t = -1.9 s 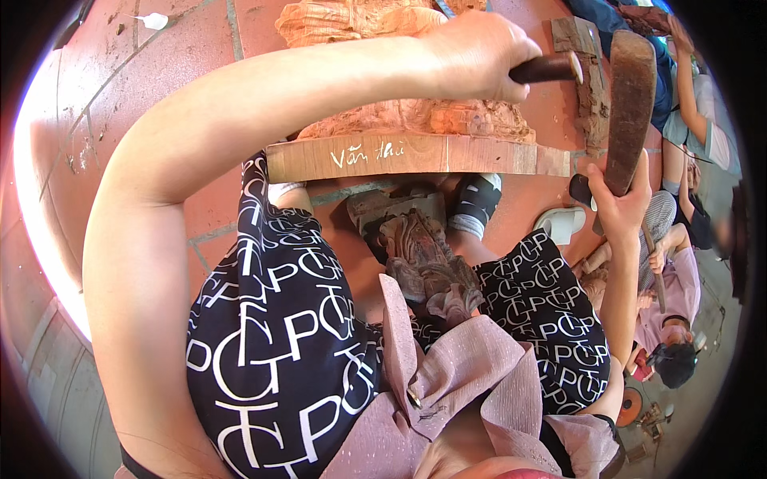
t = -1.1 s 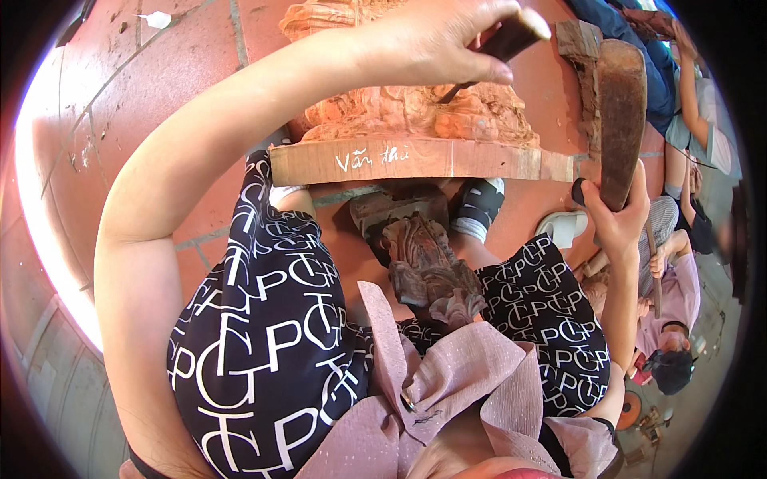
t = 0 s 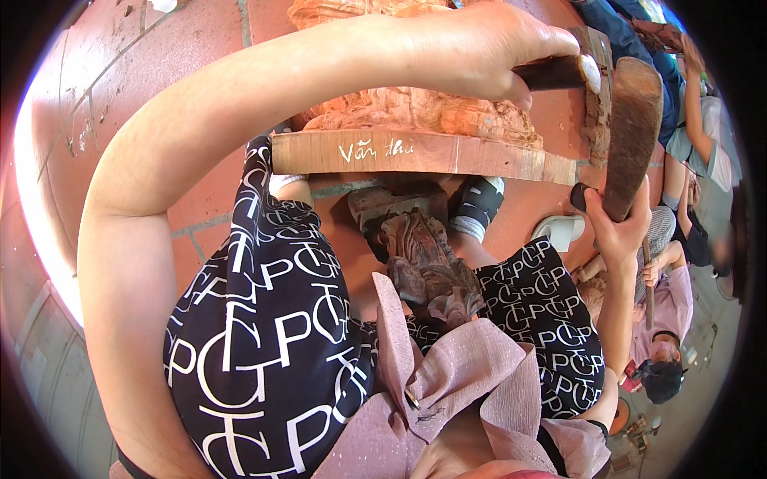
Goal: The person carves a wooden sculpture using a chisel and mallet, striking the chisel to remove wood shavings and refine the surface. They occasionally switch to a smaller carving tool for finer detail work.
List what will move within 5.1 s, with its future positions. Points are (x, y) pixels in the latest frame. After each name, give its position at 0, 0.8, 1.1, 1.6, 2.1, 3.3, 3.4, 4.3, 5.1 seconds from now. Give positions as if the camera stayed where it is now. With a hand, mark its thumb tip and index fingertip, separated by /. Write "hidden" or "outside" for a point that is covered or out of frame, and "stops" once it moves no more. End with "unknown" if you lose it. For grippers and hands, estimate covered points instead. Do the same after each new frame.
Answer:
chisel with dark wooden handle: (533, 75) (550, 105) (554, 107) (558, 102) (544, 71) outside (416, 7) (383, 7) (411, 40)
long curved wooden mallet: (629, 148) (626, 137) (628, 133) (654, 165) (652, 162) (584, 155) (581, 156) (574, 161) (574, 160)
left hand: (526, 92)/(558, 67) (537, 107)/(581, 101) (540, 109)/(581, 100) (540, 108)/(580, 97) (538, 86)/(566, 59) (449, 6)/outside (440, 27)/(430, 0) (416, 45)/(417, 37) (458, 81)/(444, 69)
right hand: (594, 189)/(615, 166) (604, 171)/(627, 154) (607, 171)/(624, 150) (608, 177)/(625, 157) (603, 184)/(623, 161) (558, 186)/(562, 161) (559, 180)/(560, 157) (557, 183)/(553, 156) (560, 189)/(555, 158)

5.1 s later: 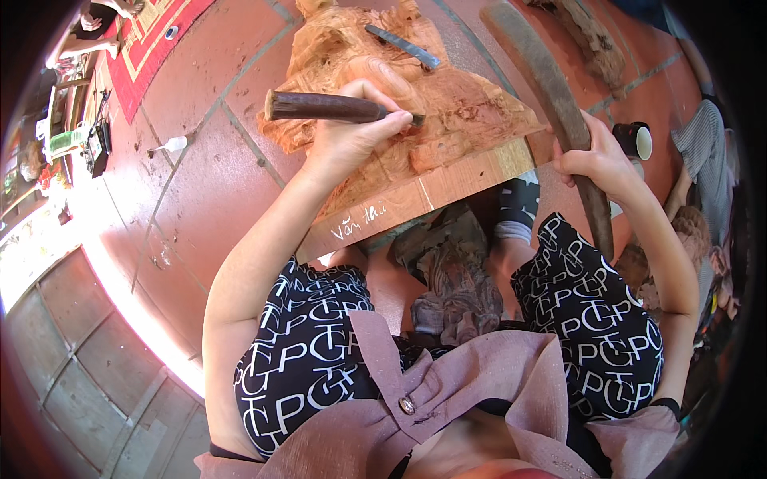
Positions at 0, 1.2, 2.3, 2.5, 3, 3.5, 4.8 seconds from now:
chisel with dark wooden handle: (348, 109) (363, 102) (408, 54) (410, 53) (401, 61) (405, 55) (401, 52)
long curved wooden mallet: (566, 120) (371, 29) (622, 57) (611, 38) (587, 23) (610, 52) hidden
left hand: (408, 117)/(390, 113) (416, 118)/(401, 110) (435, 88)/(422, 80) (434, 92)/(423, 80) (427, 96)/(415, 86) (435, 85)/(419, 78) (431, 89)/(417, 81)
right hand: (562, 163)/(550, 128) outside (582, 42)/outside (569, 17)/outside (594, 48)/outside (592, 62)/outside (561, 1)/outside

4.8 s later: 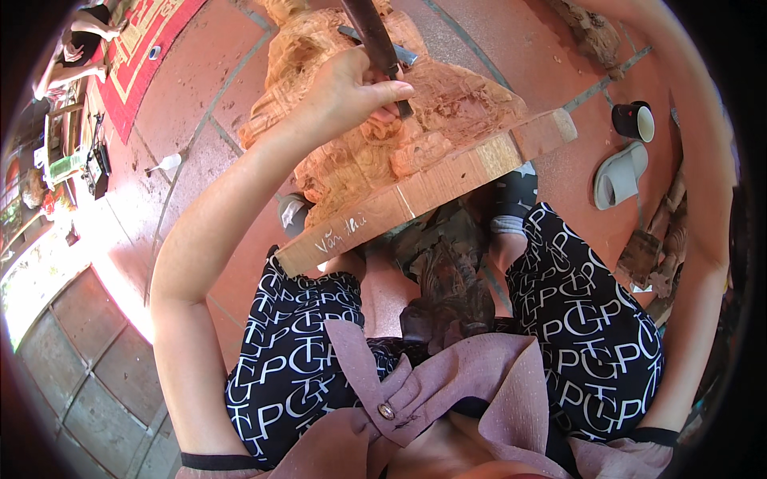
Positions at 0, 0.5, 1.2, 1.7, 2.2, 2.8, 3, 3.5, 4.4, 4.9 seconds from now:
chisel with dark wooden handle: (379, 50) (385, 52) (396, 50) (390, 42) (375, 14) (404, 38) (426, 38) (454, 44) (459, 37) (469, 130)
long curved wooden mallet: hidden (623, 42) (574, 2) (587, 21) (599, 38) (610, 52) (628, 65) (605, 40) (582, 56) (628, 110)
left hand: (413, 86)/(399, 78) (413, 85)/(399, 82) (423, 92)/(413, 79) (411, 55)/(405, 37) (386, 6)/outside (424, 43)/(420, 23) (447, 53)/(440, 30) (475, 64)/(474, 44) (471, 40)/(469, 28) (509, 168)/(535, 123)
right hand: outside outside (577, 1)/outside outside (582, 50)/outside (591, 67)/outside (597, 56)/outside (602, 77)/(586, 21) (590, 103)/(581, 47) (608, 146)/(608, 115)

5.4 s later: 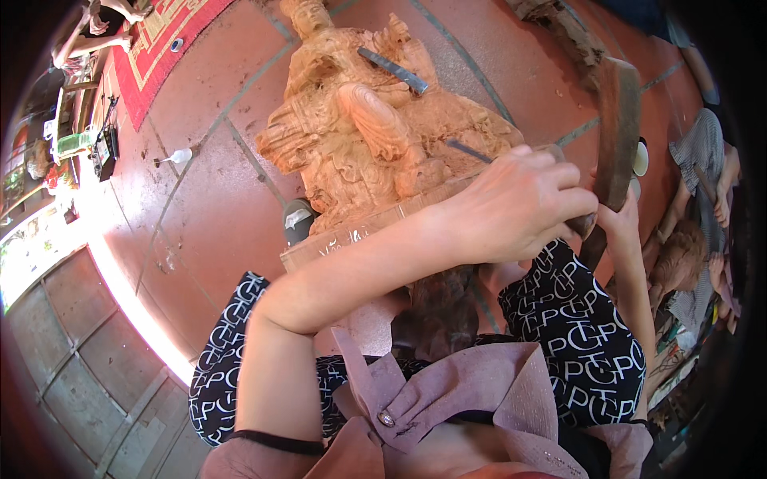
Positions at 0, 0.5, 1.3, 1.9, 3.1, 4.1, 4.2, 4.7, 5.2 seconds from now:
chisel with dark wooden handle: (523, 180) (495, 161) (491, 155) (493, 150) (496, 154) (500, 163) (498, 160) (493, 145) (493, 153)
long curved wooden mallet: (615, 156) (607, 161) (612, 185) (620, 186) (621, 187) (611, 175) (615, 178) (651, 190) (641, 186)
left hand: (564, 235)/(580, 210) (553, 196)/(556, 157) (551, 179)/(549, 142) (543, 174)/(542, 142) (548, 183)/(540, 148) (553, 192)/(564, 158) (548, 189)/(558, 152) (554, 163)/(550, 115) (549, 178)/(551, 132)
right hand: (583, 202)/(590, 167) (577, 214)/(585, 180) (579, 213)/(592, 190) (575, 210)/(589, 184) (563, 216)/(579, 190) (566, 213)/(583, 186) (569, 214)/(585, 186) (595, 201)/(616, 171) (590, 200)/(605, 171)

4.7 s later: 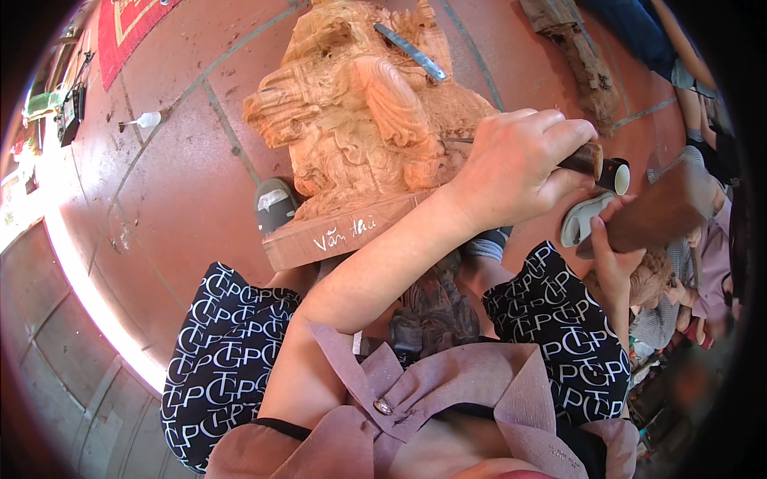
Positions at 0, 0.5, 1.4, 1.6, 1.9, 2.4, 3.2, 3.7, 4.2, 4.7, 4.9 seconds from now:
chisel with dark wooden handle: (525, 151) (522, 158) (531, 183) (529, 170) (538, 159) (546, 172) (526, 151) (522, 155) (520, 148) (535, 172) (531, 170)
long curved wooden mallet: (647, 218) (639, 213) (628, 206) (629, 200) (637, 205) (642, 219) (623, 192) (636, 207) (637, 204) (645, 217) (644, 211)
left hand: (579, 181)/(587, 136) (571, 193)/(583, 151) (575, 206)/(583, 188) (568, 189)/(573, 173) (566, 177)/(570, 160) (587, 196)/(597, 179) (569, 165)/(578, 156) (563, 163)/(570, 155) (563, 159)/(569, 140) (589, 203)/(603, 187) (582, 201)/(596, 179)
right hand: (593, 219)/(617, 195) (589, 218)/(609, 194) (585, 225)/(608, 199) (583, 225)/(602, 201) (584, 224)/(603, 199) (593, 223)/(610, 205) (599, 218)/(620, 194) (598, 212)/(622, 189) (602, 216)/(624, 194) (597, 228)/(620, 195) (594, 227)/(611, 202)

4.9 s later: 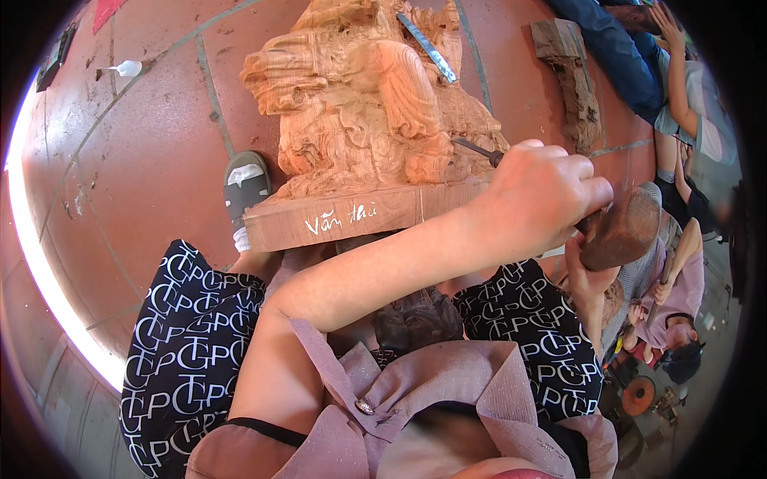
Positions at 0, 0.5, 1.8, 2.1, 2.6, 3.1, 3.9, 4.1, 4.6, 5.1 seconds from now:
chisel with dark wooden handle: (533, 182) (532, 155) (536, 157) (534, 159) (523, 160) (525, 154) (525, 91) (427, 97) (337, 59) (389, 42)
long curved wooden mallet: (618, 234) (630, 217) (639, 235) (637, 229) (615, 216) (648, 243) (565, 166) (556, 166) (551, 170) (550, 179)
left hand: (575, 217)/(592, 199) (571, 168)/(588, 155) (583, 177)/(592, 172) (578, 182)/(589, 169) (570, 179)/(583, 169) (567, 175)/(588, 155) (520, 99)/(558, 82) (420, 107)/(475, 89) (349, 90)/(373, 72) (391, 19)/(384, 2)
right hand: (569, 243)/(589, 222) (587, 224)/(609, 203) (578, 235)/(607, 210) (576, 233)/(604, 207) (579, 228)/(603, 208) (581, 232)/(613, 205) (538, 203)/(544, 163) (537, 192)/(535, 156) stops

